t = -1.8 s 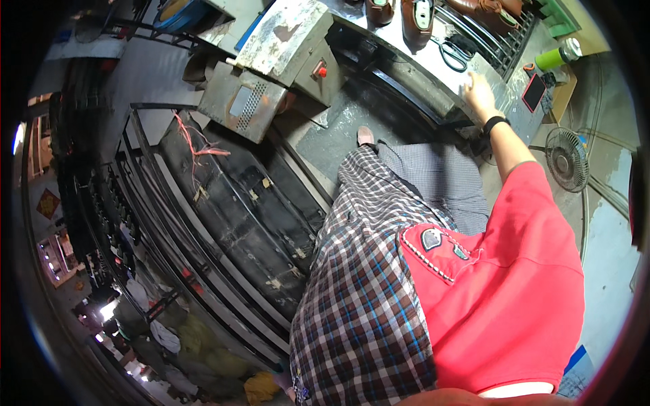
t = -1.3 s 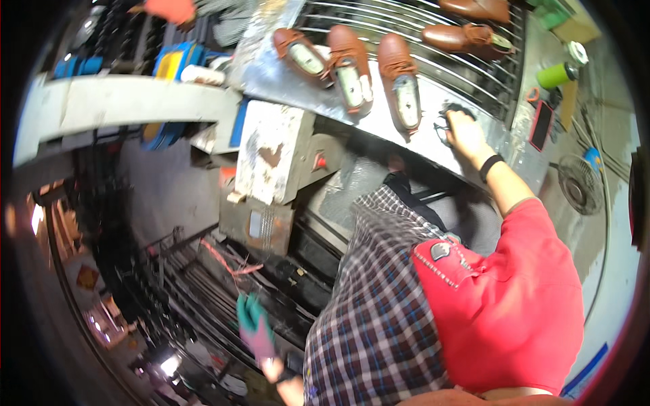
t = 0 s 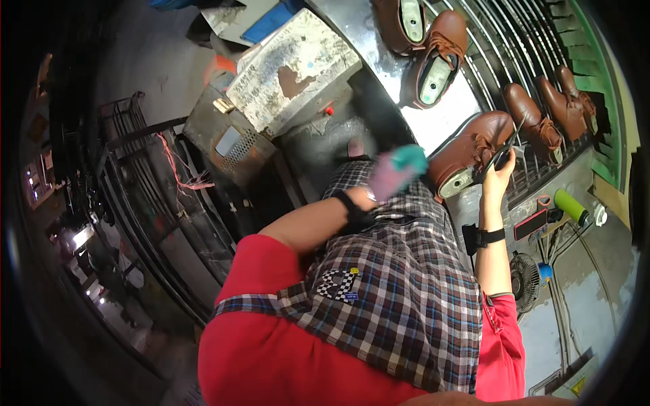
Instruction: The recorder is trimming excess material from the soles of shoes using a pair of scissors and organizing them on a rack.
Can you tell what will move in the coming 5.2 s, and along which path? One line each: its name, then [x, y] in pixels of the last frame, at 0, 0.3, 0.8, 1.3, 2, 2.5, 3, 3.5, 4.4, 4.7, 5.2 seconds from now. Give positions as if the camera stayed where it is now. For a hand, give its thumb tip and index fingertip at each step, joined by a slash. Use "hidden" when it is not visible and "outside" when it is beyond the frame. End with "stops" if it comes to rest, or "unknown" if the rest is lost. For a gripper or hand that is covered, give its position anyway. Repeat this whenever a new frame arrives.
black-handled scissors: [504, 152] [498, 146] [502, 131] [536, 192] [558, 250] [540, 279] [544, 293] [534, 279] [536, 250] [550, 261] [592, 256]
brown leather shoe: [470, 152] [470, 156] [462, 141] [476, 128] [461, 207] [444, 209] [445, 215] [449, 218] [455, 223] [461, 228] [466, 242]
left hand: [419, 162]/[422, 144] [344, 112]/[330, 125] [342, 124]/[344, 119] [474, 147]/[466, 115] [492, 187]/[485, 187] [492, 174]/[483, 186] [495, 184]/[484, 194] [484, 191]/[479, 195] [486, 191]/[485, 199] [464, 164]/[476, 153] [412, 221]/[445, 203]
right hand: [487, 149]/[510, 147] [490, 155]/[510, 149] [481, 141]/[500, 136] [500, 177]/[505, 170] [507, 212]/[512, 178] [506, 251]/[517, 231] [519, 257]/[522, 239] [497, 258]/[512, 236] [496, 224]/[505, 201] [503, 215]/[507, 176] [574, 185]/[559, 149]

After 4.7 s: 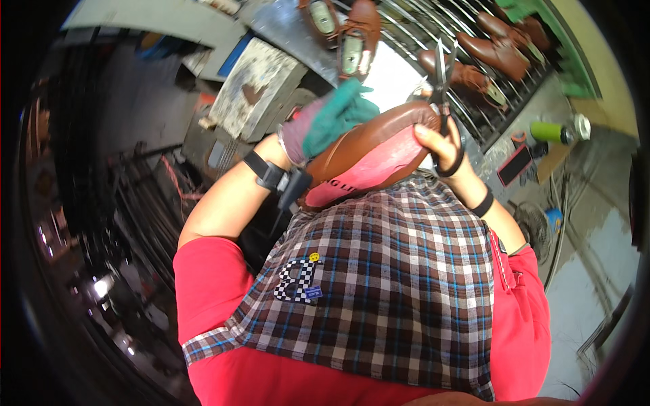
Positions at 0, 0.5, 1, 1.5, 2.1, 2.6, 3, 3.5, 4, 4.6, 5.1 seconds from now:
black-handled scissors: [445, 114] [469, 43] [413, 93] [445, 118] [505, 177] [517, 139] [481, 162] [446, 158] [447, 168] [465, 142] [320, 158]
brown leather shoe: [371, 154] [379, 140] [119, 161] [123, 193] stops
brown leather ankle boot: [464, 79] [464, 79] [464, 79] [464, 79] [518, 39] [496, 66] [435, 113] [405, 129] [399, 126] [413, 47] hidden
left hand: [345, 95]/[366, 87] [293, 151]/[322, 127] [102, 184]/[95, 187] [204, 87]/[165, 57] [497, 49]/[487, 32] [468, 39]/[481, 51] [428, 80]/[448, 101] [405, 115]/[425, 118] [401, 105]/[422, 104] [381, 93]/[392, 59] [82, 159]/[64, 124]
right hand: [417, 127]/[416, 94] [463, 46]/[433, 32] [400, 108]/[406, 91] [437, 123]/[445, 110] [499, 176]/[509, 168] [517, 177]/[532, 137] [495, 195]/[496, 159] [443, 188]/[449, 156] [473, 195]/[460, 164] [491, 130]/[467, 123] [321, 164]/[325, 145]

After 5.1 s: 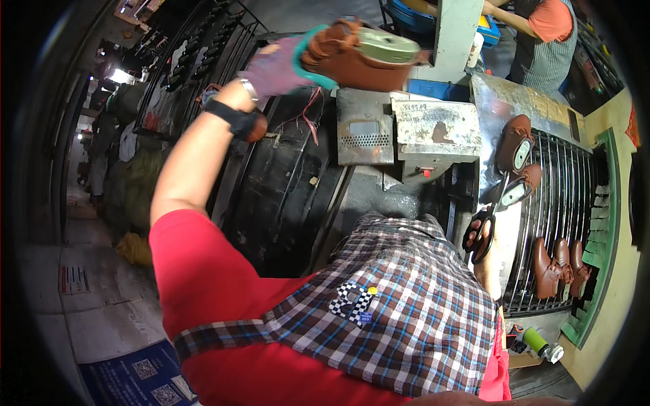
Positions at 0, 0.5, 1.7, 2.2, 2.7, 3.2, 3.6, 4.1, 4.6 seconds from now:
black-handled scissors: [486, 218] [525, 208] [591, 250] [575, 250] [570, 255] [573, 259] [568, 255] [564, 257] [561, 257]
brown leather ankle boot: [361, 58] [316, 74] [541, 199] stops
brown leather shoe: [519, 187] [519, 187] [532, 235] [507, 235] [503, 231] stops
left hand: [337, 84]/[333, 35] [268, 74]/[275, 57] [569, 227]/[566, 227] [561, 228]/[561, 231] [558, 224]/[557, 223] [555, 232]/[558, 226] [558, 234]/[557, 228] [553, 232]/[552, 228] [554, 236]/[556, 231]
right hand: [492, 222]/[487, 212] [523, 211]/[518, 208] [593, 251]/[589, 240] [571, 254]/[577, 241] [569, 272]/[575, 256] [572, 276]/[578, 259] [566, 271]/[572, 254] [563, 273]/[569, 257] [559, 270]/[566, 255]

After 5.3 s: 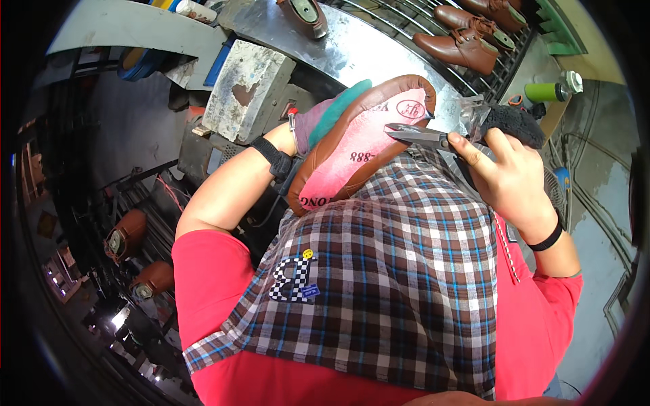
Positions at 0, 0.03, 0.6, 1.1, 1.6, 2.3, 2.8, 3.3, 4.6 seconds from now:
black-handled scissors: [443, 140] [442, 141] [457, 101] [408, 128] [254, 185] [184, 204] [252, 170] [379, 147] [262, 199]
brown leather shoe: [361, 145] [360, 146] [356, 143] [350, 137] [271, 215] [156, 297] [172, 326] hidden hidden
brown leather ankle boot: [457, 51] [457, 51] [457, 51] [457, 51] [457, 51] [457, 51] [457, 51] [457, 51] [222, 173]
left hand: [385, 125]/[406, 97] [385, 123]/[406, 97] [366, 107]/[385, 91] [375, 117]/[390, 86] [226, 208]/[229, 177] [185, 303]/[188, 286] [170, 317]/[170, 317] [284, 62]/[265, 36] [215, 169]/[235, 154]
right hand: [479, 164]/[454, 136] [479, 164]/[453, 136] [449, 117]/[449, 87] [430, 158]/[415, 115] [240, 206]/[237, 159] [186, 224]/[181, 195] [244, 188]/[251, 161] [362, 152]/[378, 128] [305, 217]/[249, 202]

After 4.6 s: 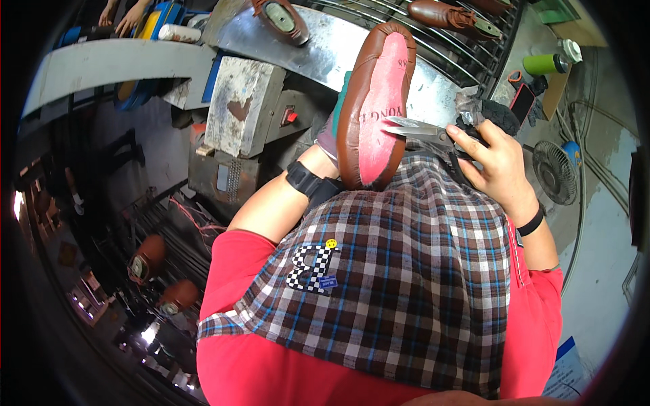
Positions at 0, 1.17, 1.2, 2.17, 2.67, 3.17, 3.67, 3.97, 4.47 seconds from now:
black-handled scissors: [443, 135] [423, 158] [422, 159] [419, 103] [295, 161] [374, 129] [481, 169] [499, 219] [525, 138]
brown leather ankle boot: [377, 107] [382, 119] [382, 118] [359, 84] [188, 271] [210, 307] [232, 338] [245, 353] [245, 353]
brown leather ankle boot: [454, 18] [454, 18] [454, 18] [454, 18] [454, 18] [454, 18] [454, 18] [502, 82] [468, 73]
left hand: [371, 100]/[392, 98] [381, 127]/[399, 126] [381, 126]/[398, 126] [328, 177]/[267, 128] [188, 301]/[183, 284] [192, 333]/[182, 346] [457, 79]/[466, 45] [508, 100]/[514, 66] [460, 71]/[462, 55]
right hand: [466, 161]/[449, 128] [455, 171]/[428, 150] [451, 175]/[425, 151] [398, 105]/[360, 103] [315, 199]/[282, 142] [370, 155]/[363, 119] [477, 176]/[484, 159] [492, 223]/[502, 214] [520, 150]/[529, 123]

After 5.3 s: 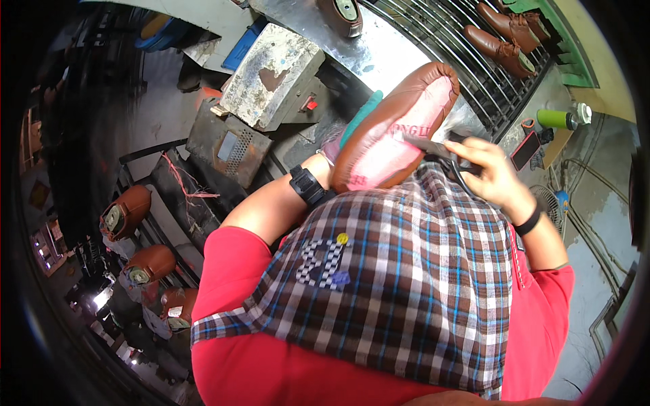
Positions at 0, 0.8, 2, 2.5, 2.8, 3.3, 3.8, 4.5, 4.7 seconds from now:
black-handled scissors: [447, 153] [427, 153] [361, 109] [321, 165] [356, 144] [401, 137] [405, 113] [453, 186] [455, 192]
brown leather ankle boot: [396, 130] [386, 129] [241, 203] [187, 337] [176, 358] [188, 296] [227, 333] hidden hidden
brown leather ankle boot: [500, 51] [500, 51] [500, 51] [500, 51] [500, 51] [500, 51] [500, 51] [467, 58] [465, 58]
left hand: [400, 115]/[419, 104] [405, 114]/[420, 96] [262, 234]/[255, 187] [178, 334]/[171, 319] [168, 360]/[160, 343] [178, 289]/[172, 286] [174, 294]/[173, 295] [431, 69]/[439, 35] [441, 68]/[442, 41]
right hand: [459, 172]/[443, 142] [455, 170]/[434, 146] [335, 139]/[305, 104] [335, 187]/[309, 148] [355, 156]/[341, 130] [395, 149]/[389, 121] [402, 125]/[402, 104] [446, 187]/[458, 174] [447, 192]/[460, 181]

